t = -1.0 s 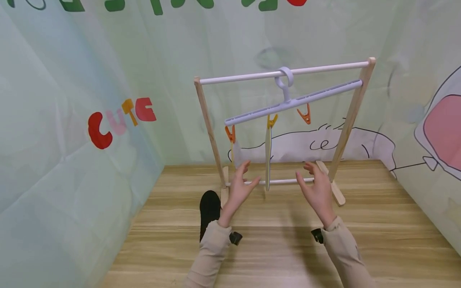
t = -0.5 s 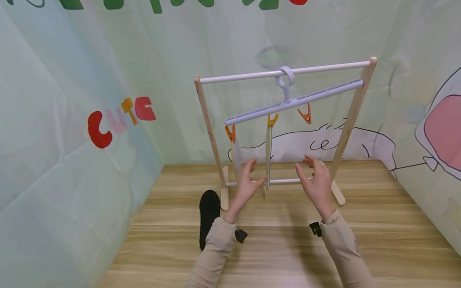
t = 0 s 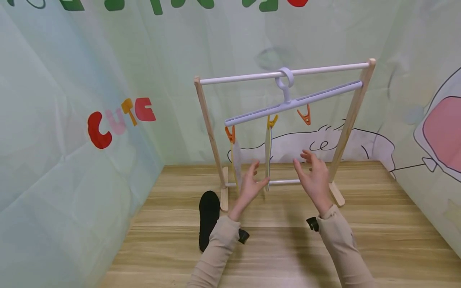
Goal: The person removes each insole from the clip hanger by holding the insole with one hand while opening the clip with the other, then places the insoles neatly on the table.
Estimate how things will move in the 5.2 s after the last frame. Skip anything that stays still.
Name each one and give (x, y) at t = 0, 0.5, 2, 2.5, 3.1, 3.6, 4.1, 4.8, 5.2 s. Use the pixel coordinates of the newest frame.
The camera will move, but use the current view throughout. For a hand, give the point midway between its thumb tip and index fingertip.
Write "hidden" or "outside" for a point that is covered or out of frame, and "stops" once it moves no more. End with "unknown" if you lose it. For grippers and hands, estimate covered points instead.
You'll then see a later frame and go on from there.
left hand: (255, 169) (257, 172) (257, 175) (257, 175) (259, 175) (260, 175) (262, 174) (261, 175) (260, 179)
right hand: (288, 155) (284, 149) (272, 137) (269, 131) (266, 127) (263, 124) (262, 122) (260, 118) (261, 117)

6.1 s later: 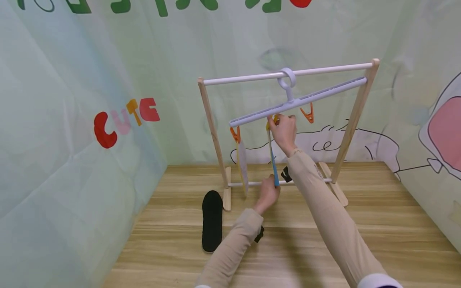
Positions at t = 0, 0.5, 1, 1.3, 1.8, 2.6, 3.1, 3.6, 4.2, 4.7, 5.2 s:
blue insole: (273, 158) (274, 168) (279, 171) (278, 175) (274, 179) (269, 180) (268, 176) (266, 174) (253, 171) (247, 175) (237, 183)
left hand: (267, 183) (265, 187) (266, 191) (264, 194) (260, 197) (253, 196) (250, 188) (244, 189) (233, 189) (226, 193) (216, 200)
right hand: (261, 121) (261, 120) (261, 121) (263, 120) (265, 118) (268, 121) (270, 122) (275, 129) (286, 141) (297, 153) (303, 164)

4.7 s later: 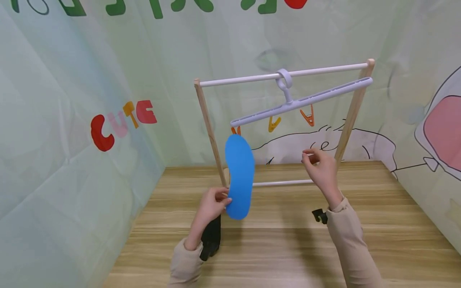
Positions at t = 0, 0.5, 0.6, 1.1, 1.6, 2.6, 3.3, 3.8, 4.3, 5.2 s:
blue insole: (241, 176) (233, 183) (230, 184) (219, 188) (212, 194) (206, 202) (211, 211) (212, 216) (211, 221) (213, 221)
left hand: (223, 195) (213, 202) (211, 203) (202, 207) (194, 209) (189, 211) (193, 216) (194, 221) (193, 228) (194, 232)
right hand: (294, 153) (301, 164) (301, 166) (304, 174) (305, 179) (303, 189) (302, 192) (300, 195) (301, 197) (301, 199)

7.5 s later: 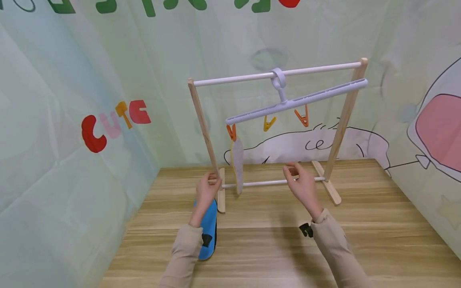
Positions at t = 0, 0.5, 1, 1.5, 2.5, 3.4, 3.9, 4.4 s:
white fleece insole: (238, 166) (238, 166) (238, 166) (238, 166) (238, 167) (244, 173) (247, 176) (251, 180)
left hand: (211, 174) (215, 168) (221, 167) (223, 167) (228, 168) (236, 179) (238, 183) (241, 186)
right hand: (275, 166) (266, 153) (258, 145) (251, 140) (243, 133) (232, 134) (227, 137) (227, 143)

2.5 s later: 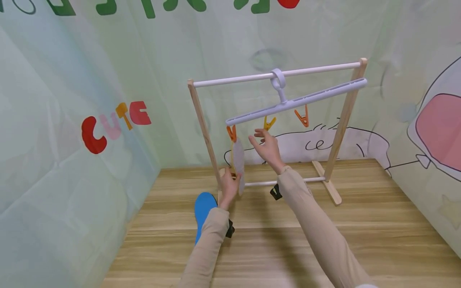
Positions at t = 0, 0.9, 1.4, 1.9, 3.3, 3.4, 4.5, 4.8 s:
white fleece insole: (238, 167) (244, 174) (247, 176) (252, 180) (247, 181) (247, 182) (247, 187) (246, 187)
left hand: (228, 169) (236, 180) (239, 184) (242, 187) (236, 189) stops
right hand: (243, 134) (232, 134) (227, 138) (227, 143) (229, 144) (229, 144) (225, 138) (225, 139)

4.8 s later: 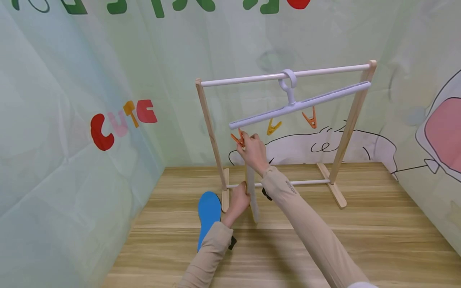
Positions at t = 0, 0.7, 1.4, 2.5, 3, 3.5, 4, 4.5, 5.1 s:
white fleece insole: (251, 187) (250, 188) (248, 190) (235, 191) (226, 195) (214, 201) (209, 205) (207, 214) (208, 219)
left hand: (239, 191) (239, 192) (237, 190) (225, 191) (214, 194) (201, 196) (197, 199) (193, 206) (194, 211)
right hand: (231, 139) (233, 145) (247, 158) (264, 186) (275, 192) (283, 195) (286, 197) (285, 201) (284, 202)

